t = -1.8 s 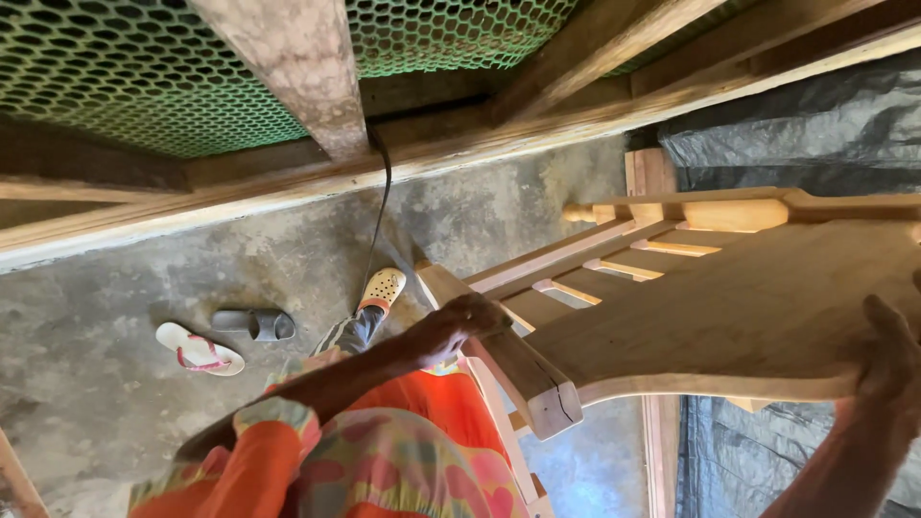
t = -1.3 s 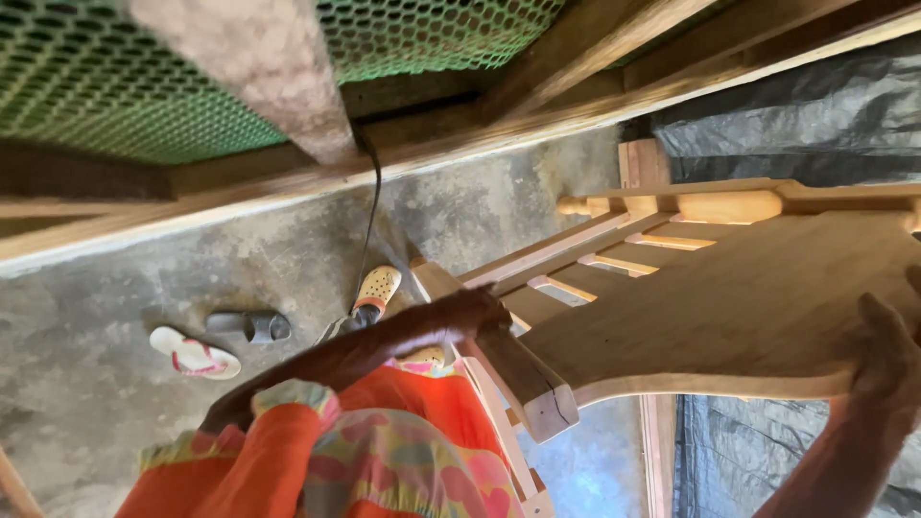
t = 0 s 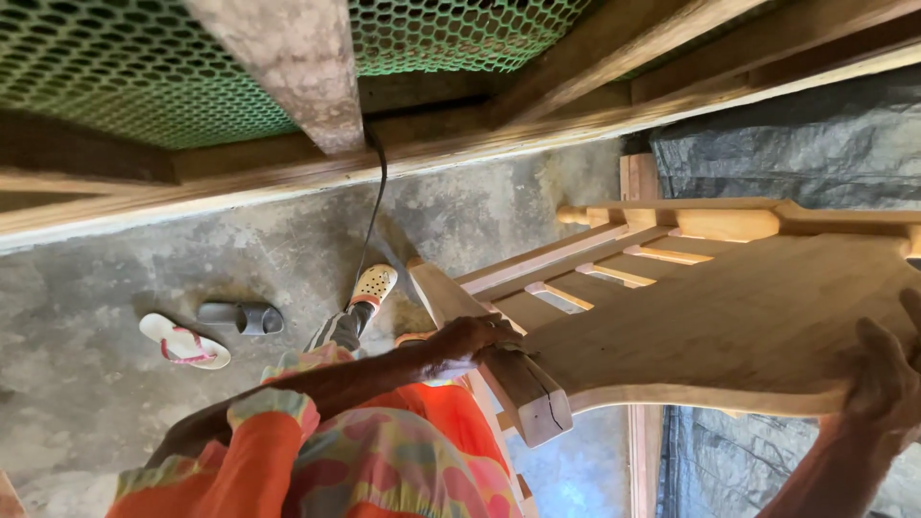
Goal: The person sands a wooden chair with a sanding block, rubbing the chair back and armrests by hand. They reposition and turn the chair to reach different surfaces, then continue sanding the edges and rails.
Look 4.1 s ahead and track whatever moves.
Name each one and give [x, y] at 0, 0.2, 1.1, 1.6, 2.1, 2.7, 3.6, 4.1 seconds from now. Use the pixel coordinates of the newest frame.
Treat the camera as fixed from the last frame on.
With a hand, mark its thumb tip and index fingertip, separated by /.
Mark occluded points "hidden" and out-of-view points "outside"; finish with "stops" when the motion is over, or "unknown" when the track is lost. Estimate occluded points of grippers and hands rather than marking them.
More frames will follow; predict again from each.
folded piece of sandpaper: [507, 340] [507, 342] [497, 327] [494, 323] [493, 321] [497, 323] [474, 310] [485, 310]
left hand: [498, 351]/[522, 341] [486, 352]/[526, 345] [477, 332]/[499, 332] [472, 322]/[495, 320] [464, 319]/[481, 320] [478, 322]/[490, 328] [472, 314]/[482, 306] [471, 319]/[494, 312]

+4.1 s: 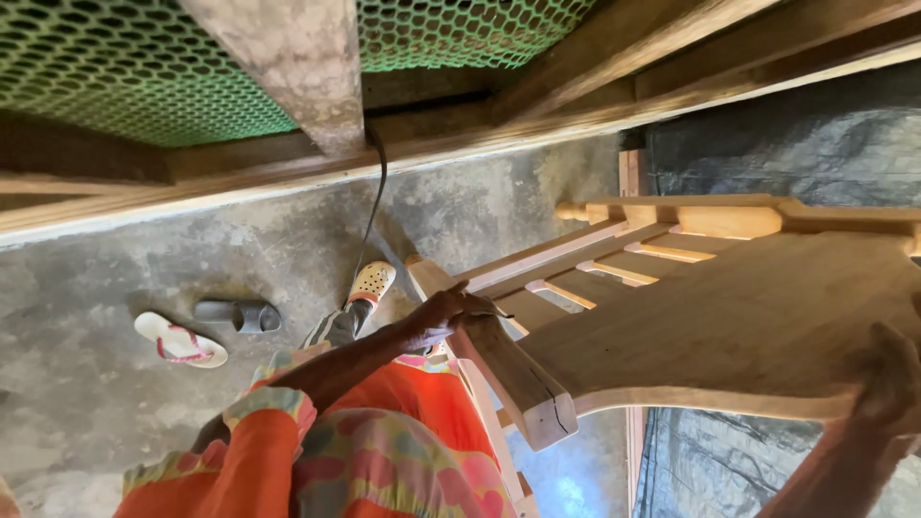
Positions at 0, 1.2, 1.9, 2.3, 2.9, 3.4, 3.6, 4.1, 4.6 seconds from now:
folded piece of sandpaper: [485, 309] [480, 303] [482, 309] [478, 305] [503, 320] [518, 352] [542, 368] [558, 370] [563, 398]
left hand: [471, 318]/[494, 311] [458, 317]/[488, 309] [465, 319]/[490, 314] [469, 312]/[489, 311] [475, 321]/[490, 324] [491, 353]/[538, 353] [514, 363]/[558, 360] [515, 364]/[562, 363] [532, 384]/[572, 390]
right hand: [866, 335]/[910, 286] [866, 332]/[903, 285] [864, 338]/[906, 286] [870, 335]/[912, 289] [868, 326]/[907, 284] [871, 319]/[896, 279] [876, 319]/[900, 279] [869, 313]/[890, 281] [849, 303]/[879, 269]

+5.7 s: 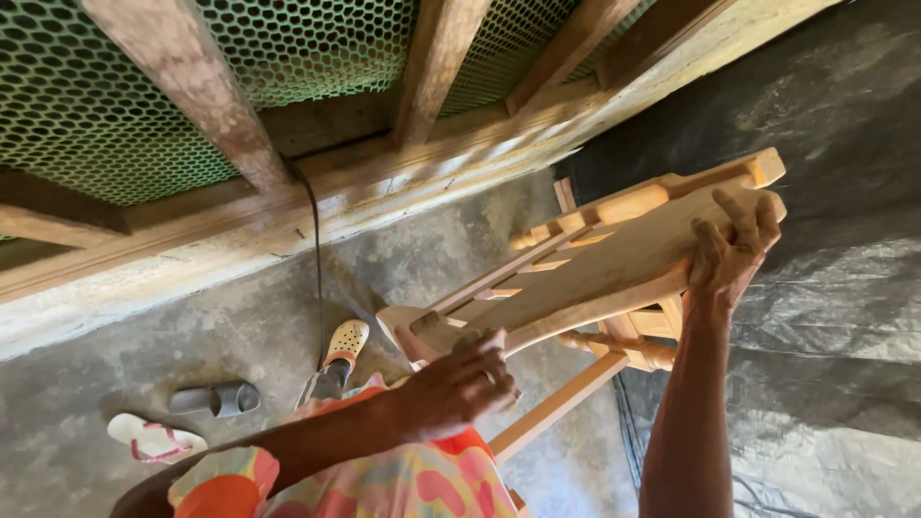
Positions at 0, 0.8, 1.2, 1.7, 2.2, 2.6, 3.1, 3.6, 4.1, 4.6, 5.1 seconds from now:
folded piece of sandpaper: [482, 348] [518, 322] [607, 292] [564, 304] [568, 302] [609, 282] [540, 312] [627, 278] [572, 287] [531, 318] [612, 288]
left hand: [495, 395]/[500, 388] [503, 339]/[523, 313] [597, 319]/[602, 283] [543, 325]/[572, 290] [546, 328]/[581, 293] [577, 305]/[620, 269] [528, 335]/[541, 297] [611, 305]/[624, 268] [561, 309]/[574, 279] [521, 335]/[533, 306] [593, 319]/[606, 279]
right hand: [695, 231]/[716, 197] [696, 228]/[713, 195] [692, 225]/[713, 192] [700, 223]/[718, 190] [721, 224]/[724, 191] [717, 224]/[721, 188] [706, 218]/[709, 184] [712, 213]/[710, 183] [715, 214]/[710, 182] [714, 216]/[705, 182] [723, 214]/[714, 182]

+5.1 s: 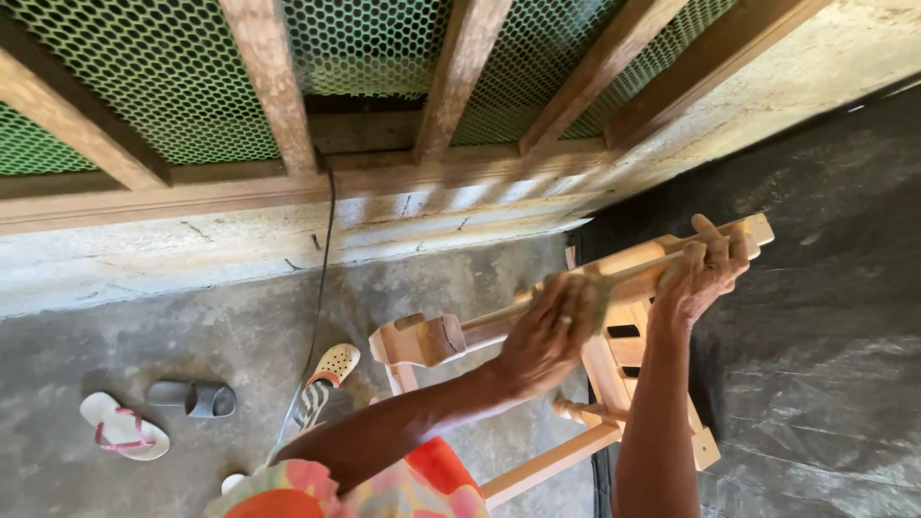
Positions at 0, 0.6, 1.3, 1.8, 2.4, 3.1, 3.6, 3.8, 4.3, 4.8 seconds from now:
folded piece of sandpaper: [590, 299] [618, 292] [525, 313] [465, 326] [432, 320] [460, 333] [457, 335] [426, 319] [431, 336] [425, 337]
left hand: [572, 329]/[585, 289] [587, 317]/[612, 282] [452, 292]/[484, 277] [430, 323]/[462, 322] [420, 323]/[438, 315] [429, 336]/[461, 333] [421, 333]/[458, 333] [412, 323]/[429, 320] [397, 359]/[427, 342] [392, 356]/[420, 335]

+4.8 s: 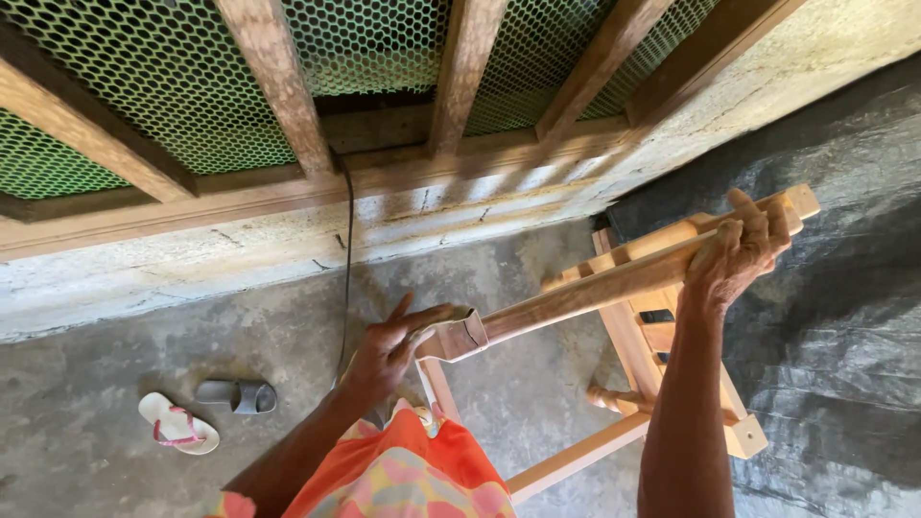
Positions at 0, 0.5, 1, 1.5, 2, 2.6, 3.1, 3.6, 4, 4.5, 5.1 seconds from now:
folded piece of sandpaper: [450, 315] [454, 308] [466, 305] [477, 303] [476, 296] [428, 312] [425, 309] [431, 306] [431, 307] [440, 306] [481, 300]
left hand: [418, 334]/[445, 313] [434, 323]/[452, 309] [435, 323]/[459, 307] [449, 320]/[471, 303] [459, 312]/[473, 298] [419, 337]/[428, 310] [418, 338]/[425, 309] [422, 335]/[430, 307] [423, 329]/[426, 302] [423, 321]/[435, 304] [466, 303]/[479, 303]

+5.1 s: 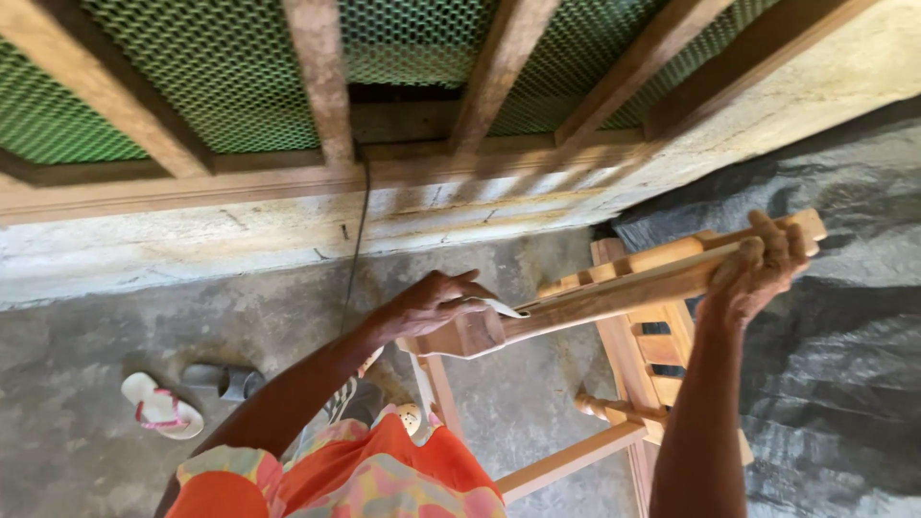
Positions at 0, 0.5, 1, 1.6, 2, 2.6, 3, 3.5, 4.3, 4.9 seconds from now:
folded piece of sandpaper: [498, 307] [496, 316] [450, 282] [495, 245] [547, 271] [657, 392] [653, 447] [698, 500] [656, 448] [514, 344]
left hand: [483, 309]/[496, 309] [482, 315]/[501, 317] [440, 287]/[450, 284] [480, 233]/[462, 259] [529, 261]/[528, 274] [639, 371]/[644, 359] [631, 421]/[625, 407] [647, 460]/[634, 399] [652, 467]/[658, 420] [459, 305]/[474, 295]
right hand: [758, 246]/[752, 218] [755, 252]/[748, 215] [756, 253]/[749, 217] [679, 225]/[689, 207] [556, 286]/[574, 250] [663, 419]/[666, 384] [662, 474]/[668, 455] [682, 499]/[688, 488] [646, 460]/[658, 440] [530, 371]/[531, 331]

